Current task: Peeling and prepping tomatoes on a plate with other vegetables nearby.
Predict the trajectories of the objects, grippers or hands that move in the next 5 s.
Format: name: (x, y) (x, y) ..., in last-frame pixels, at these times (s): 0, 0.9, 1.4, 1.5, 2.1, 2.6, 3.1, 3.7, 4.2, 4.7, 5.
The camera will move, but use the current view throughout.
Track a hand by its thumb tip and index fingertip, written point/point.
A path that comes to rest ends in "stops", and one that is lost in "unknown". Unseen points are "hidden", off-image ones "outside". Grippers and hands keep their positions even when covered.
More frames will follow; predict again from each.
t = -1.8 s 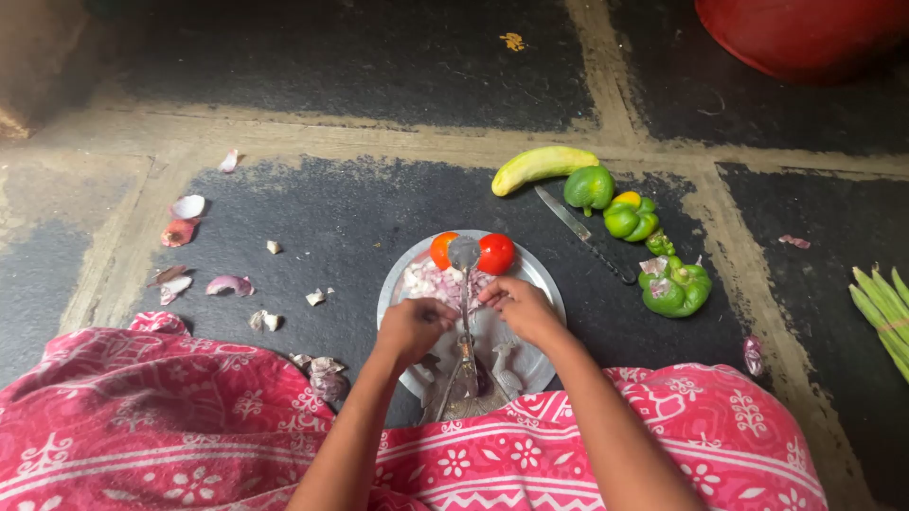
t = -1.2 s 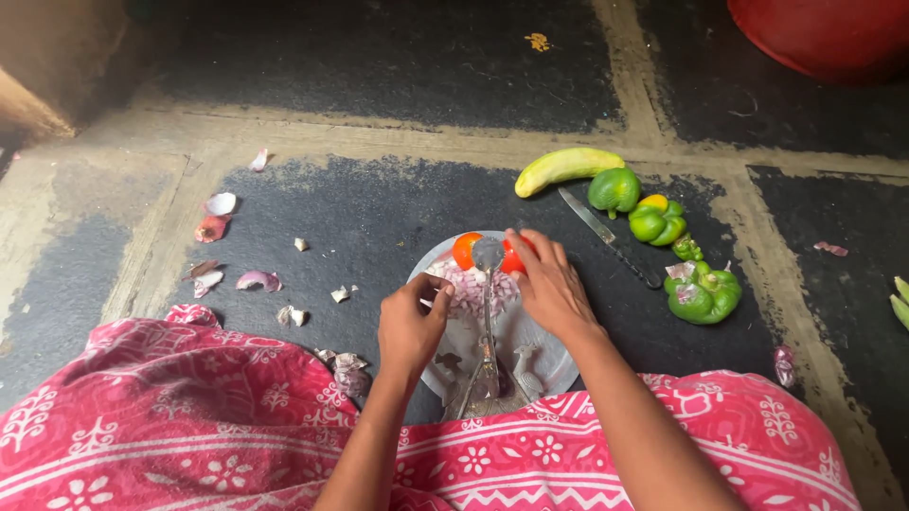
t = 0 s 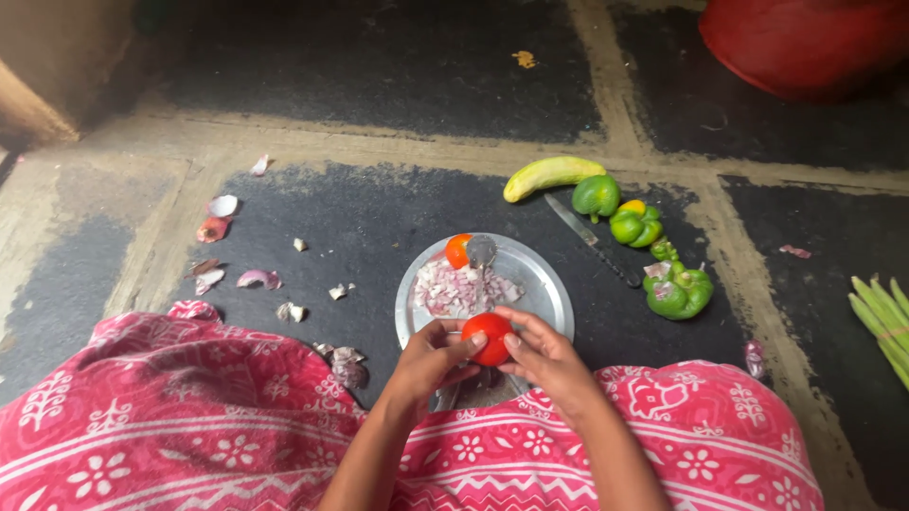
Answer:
red tomato: (487, 339) (486, 344) (477, 314) (480, 326) (478, 314) (475, 308) (474, 313) (492, 326) (491, 320) (467, 302) (400, 311)
left hand: (478, 337)/(471, 331) (473, 346)/(469, 337) (466, 314)/(459, 300) (474, 327)/(462, 315) (469, 314)/(461, 300) (468, 306)/(466, 284) (467, 311)/(465, 293) (484, 318)/(481, 313) (490, 319)/(484, 298) (469, 297)/(463, 280) (393, 299)/(389, 297)
right hand: (507, 339)/(498, 312) (502, 340)/(492, 321) (493, 310)/(486, 298) (497, 320)/(491, 308) (499, 304)/(497, 289) (495, 298)/(485, 287) (496, 303)/(490, 294) (515, 315)/(506, 318) (510, 313)/(502, 306) (527, 301)/(544, 273) (553, 341)/(588, 319)

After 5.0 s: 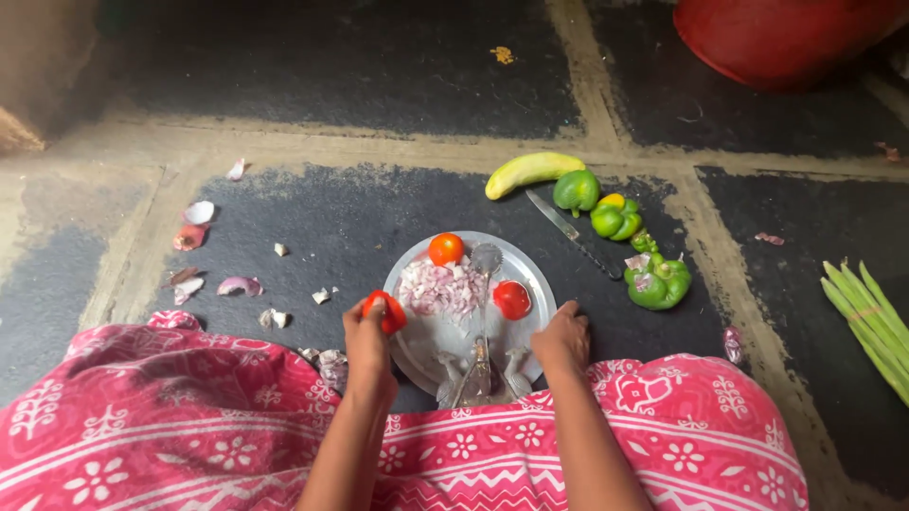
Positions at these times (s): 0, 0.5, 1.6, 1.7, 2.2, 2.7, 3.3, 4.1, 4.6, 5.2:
red tomato: (384, 312) (387, 292) (452, 348) (453, 348) (451, 325) (450, 325) (456, 331) (465, 352) (458, 323) (463, 323)
left hand: (375, 301)/(372, 299) (387, 286)/(368, 280) (457, 356)/(447, 328) (459, 356)/(449, 328) (455, 317)/(448, 329) (457, 325)/(448, 306) (460, 331)/(449, 317) (469, 364)/(459, 332) (462, 322)/(445, 319) (460, 311)/(449, 337)
right hand: (536, 334)/(569, 311) (540, 345)/(566, 335) (474, 357)/(473, 333) (475, 356)/(473, 333) (469, 321)/(471, 309) (471, 327)/(474, 305) (472, 337)/(471, 312) (477, 364)/(474, 332) (472, 321)/(472, 303) (470, 337)/(476, 308)

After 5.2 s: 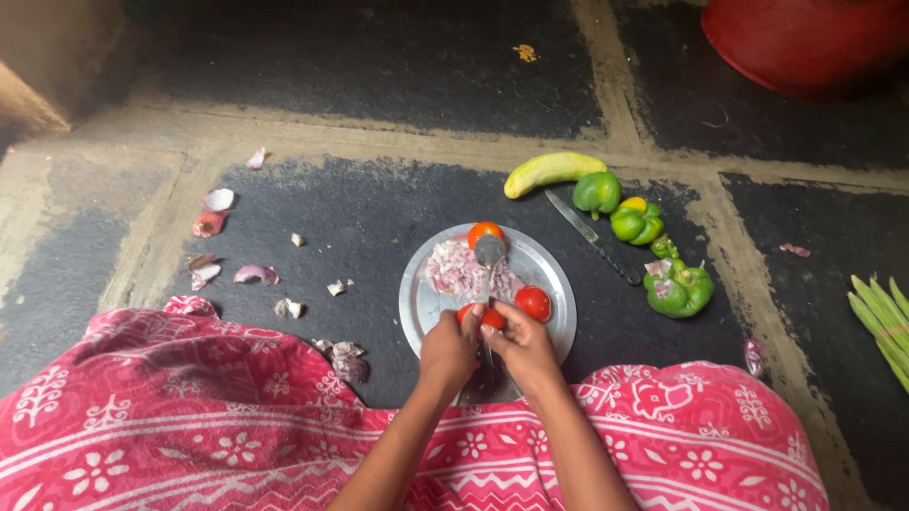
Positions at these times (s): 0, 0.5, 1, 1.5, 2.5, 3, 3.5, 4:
red tomato: (480, 318) (478, 318) (444, 300) (427, 296) stops
tomato slice: hidden hidden (494, 306) (499, 318) (467, 327) (468, 317) stops
left hand: (478, 306)/(465, 331) (478, 307)/(463, 331) (451, 297)/(429, 283) (490, 322)/(482, 309) (472, 330)/(470, 320) (473, 315)/(469, 308) (469, 312)/(457, 302) (456, 306)/(461, 304)
right hand: (486, 332)/(493, 303) (485, 325)/(488, 305) (491, 318)/(493, 295) (485, 333)/(502, 303) (488, 330)/(489, 321) (487, 321)/(488, 311) (484, 321)/(485, 314) (504, 309)/(502, 301)

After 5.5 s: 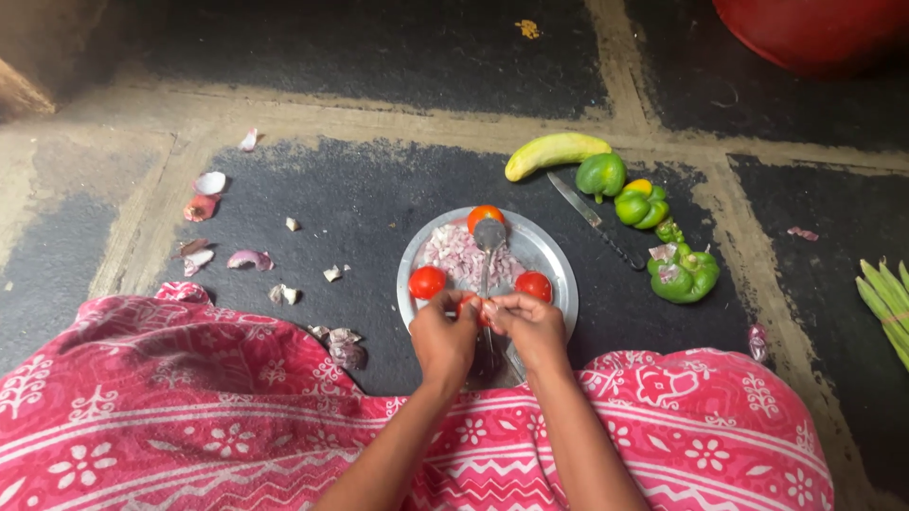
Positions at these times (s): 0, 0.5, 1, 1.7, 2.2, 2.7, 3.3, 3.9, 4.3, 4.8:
tomato slice: (476, 307) (480, 315) (485, 330) (482, 315) (483, 309) (480, 303) (463, 296) (482, 321) (481, 312) (477, 305)
left hand: (473, 299)/(467, 297) (470, 311)/(476, 306) (479, 323)/(479, 320) (478, 309)/(473, 307) (473, 297)/(467, 295) (480, 306)/(472, 300) (459, 301)/(457, 290) (478, 321)/(473, 314) (477, 312)/(471, 303) (468, 306)/(467, 301)
right hand: (489, 311)/(488, 303) (505, 313)/(502, 301) (494, 324)/(492, 310) (493, 313)/(492, 302) (490, 308)/(491, 295) (493, 313)/(498, 289) (504, 303)/(504, 283) (493, 318)/(491, 308) (488, 311)/(489, 304) (503, 303)/(502, 286)

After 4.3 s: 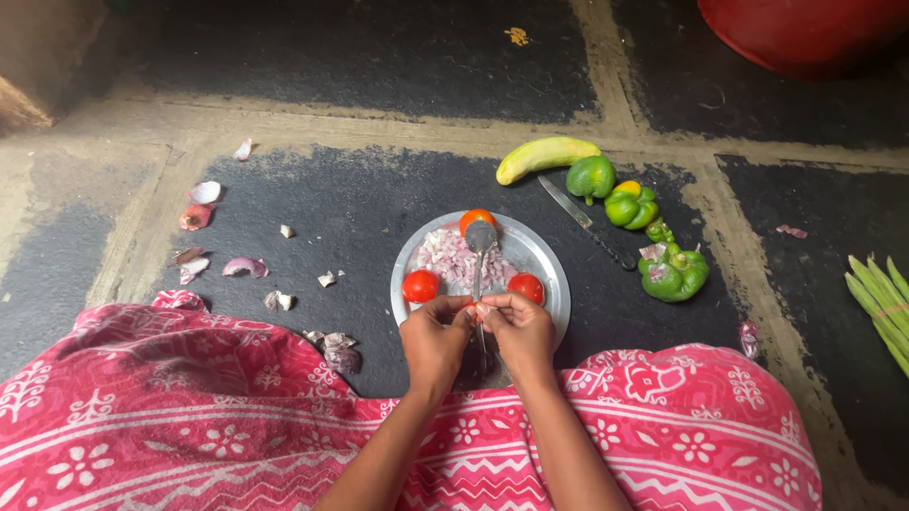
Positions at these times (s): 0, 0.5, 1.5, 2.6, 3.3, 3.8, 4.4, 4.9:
right hand: (481, 308)/(482, 302) (496, 300)/(495, 284) (488, 313)/(487, 300) (483, 308)/(484, 302) (482, 308)/(483, 302) (506, 301)/(499, 286) (487, 318)/(485, 306) (481, 303)/(483, 294)

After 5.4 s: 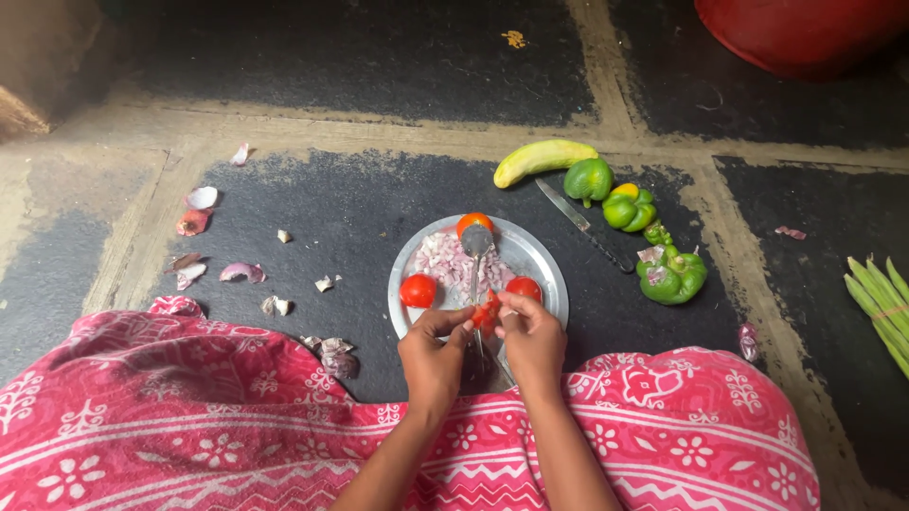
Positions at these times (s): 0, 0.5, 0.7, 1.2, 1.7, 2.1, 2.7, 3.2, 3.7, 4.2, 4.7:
right hand: (504, 308)/(500, 293) (480, 327)/(477, 307) (483, 326)/(478, 317) (479, 317)/(477, 309) (485, 322)/(479, 313) (496, 313)/(491, 301) (481, 334)/(479, 322) (480, 326)/(478, 313) (481, 323)/(477, 314) (481, 315)/(480, 308) (494, 310)/(491, 300)

